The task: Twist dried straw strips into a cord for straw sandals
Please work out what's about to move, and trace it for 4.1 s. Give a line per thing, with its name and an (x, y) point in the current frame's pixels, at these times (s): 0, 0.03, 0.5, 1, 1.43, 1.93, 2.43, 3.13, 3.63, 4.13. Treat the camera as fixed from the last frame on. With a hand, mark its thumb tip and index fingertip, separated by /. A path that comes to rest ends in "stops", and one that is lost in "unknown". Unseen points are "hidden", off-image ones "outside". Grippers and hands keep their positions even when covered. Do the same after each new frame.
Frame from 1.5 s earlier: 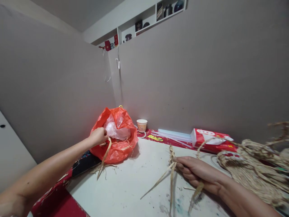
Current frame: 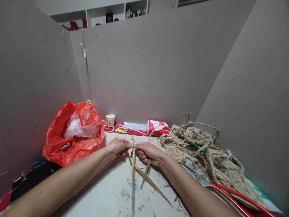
wide dried straw strip: (149, 180) (149, 180) (150, 180) (149, 175) (149, 176) (147, 177) (147, 178) (144, 175) (139, 173) (140, 174)
left hand: (134, 145)/(130, 146) (134, 146)/(130, 146) (131, 148)/(131, 149) (130, 151)/(130, 152) (134, 147)/(132, 147) unknown
right hand: (133, 145)/(141, 149) (133, 145)/(141, 150) (130, 148)/(138, 153) (131, 152)/(137, 155) (134, 150)/(139, 154) (132, 146)/(132, 151) (131, 149)/(137, 153) (134, 146)/(135, 151) (133, 147)/(134, 152) (132, 149)/(134, 153)

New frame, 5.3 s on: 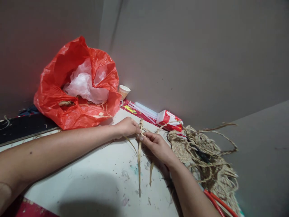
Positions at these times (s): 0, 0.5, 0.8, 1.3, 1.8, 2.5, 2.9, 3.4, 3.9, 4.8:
wide dried straw strip: (140, 160) (143, 163) (129, 157) (127, 156) hidden hidden hidden hidden hidden hidden
left hand: (141, 132)/(140, 135) (141, 133)/(139, 134) (141, 132)/(140, 133) (141, 133)/(142, 136) (140, 131)/(144, 133) (146, 132)/(146, 137) (145, 137)/(145, 143) (143, 136)/(143, 141) (147, 137)/(146, 141) (143, 137)/(140, 141)
right hand: (137, 138)/(140, 142) (142, 135)/(147, 144) (140, 134)/(147, 143) (139, 134)/(143, 142) (143, 131)/(148, 136) (145, 134)/(147, 138) (145, 137)/(146, 143) (144, 137)/(146, 143) (144, 136)/(146, 143) (146, 140)/(150, 146)

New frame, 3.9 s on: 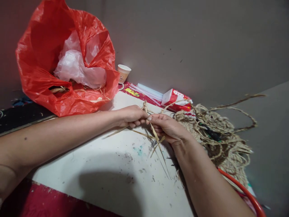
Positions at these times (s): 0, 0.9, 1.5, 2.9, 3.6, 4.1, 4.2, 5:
left hand: (150, 118)/(149, 123) (145, 119)/(142, 123) (148, 117)/(144, 120) (142, 119)/(142, 126) (144, 112)/(148, 112) (143, 117)/(144, 122) (144, 117)/(143, 122) (147, 119)/(144, 121)
right hand: (146, 118)/(149, 124) (148, 121)/(153, 128) (142, 125)/(140, 130) (143, 116)/(150, 124) (147, 116)/(148, 119) (146, 120)/(149, 124) (145, 120)/(149, 125) (145, 125)/(143, 133)

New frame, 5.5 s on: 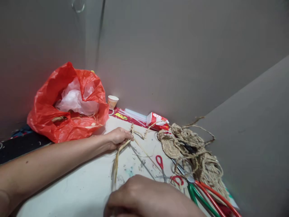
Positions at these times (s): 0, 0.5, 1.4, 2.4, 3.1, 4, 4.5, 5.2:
thin dried straw strip: hidden hidden (85, 141) hidden (107, 189) (107, 189) (107, 189) (118, 191)
left hand: (135, 138)/(131, 140) (138, 140)/(133, 144) (129, 150)/(130, 148) unknown
right hand: (118, 197)/(121, 202) (131, 135)/(134, 145) (130, 137)/(136, 146) (133, 136)/(140, 139) (131, 132)/(126, 131) (132, 140)/(134, 147) (140, 137)/(140, 137) (120, 210)/(116, 212)

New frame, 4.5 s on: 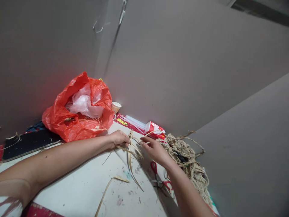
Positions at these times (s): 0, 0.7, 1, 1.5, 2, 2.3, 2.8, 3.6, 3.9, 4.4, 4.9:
thin dried straw strip: (107, 187) (117, 188) (126, 186) (132, 198) (139, 162) (137, 164) (137, 164) (146, 180) (146, 179) (128, 156) (135, 165)
right hand: (140, 142)/(139, 142) (119, 204)/(115, 205) (124, 187)/(130, 198) (132, 199)/(135, 206) (136, 147)/(137, 149) (135, 148)/(135, 150) (135, 146)/(136, 150) (135, 147)/(136, 153) (136, 148)/(137, 152) (129, 147)/(130, 154) (134, 136)/(134, 143)

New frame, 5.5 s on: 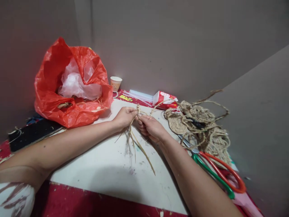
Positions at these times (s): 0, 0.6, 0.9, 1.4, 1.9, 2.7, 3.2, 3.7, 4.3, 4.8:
left hand: (138, 114)/(139, 118) (134, 119)/(138, 124) (137, 121)/(143, 121) (138, 122)/(140, 119) (140, 118)/(138, 124) (140, 122)/(137, 126) (139, 124)/(135, 125) (141, 124)/(136, 125) (141, 123)/(139, 125) (137, 125)/(135, 129)
right hand: (135, 116)/(139, 123) (135, 118)/(137, 125) (136, 117)/(142, 124) (137, 117)/(141, 123) (139, 120)/(141, 125) (139, 125)/(140, 130) (140, 125)/(142, 133) (133, 132)/(132, 137) (136, 119)/(141, 128) (138, 124)/(142, 129)

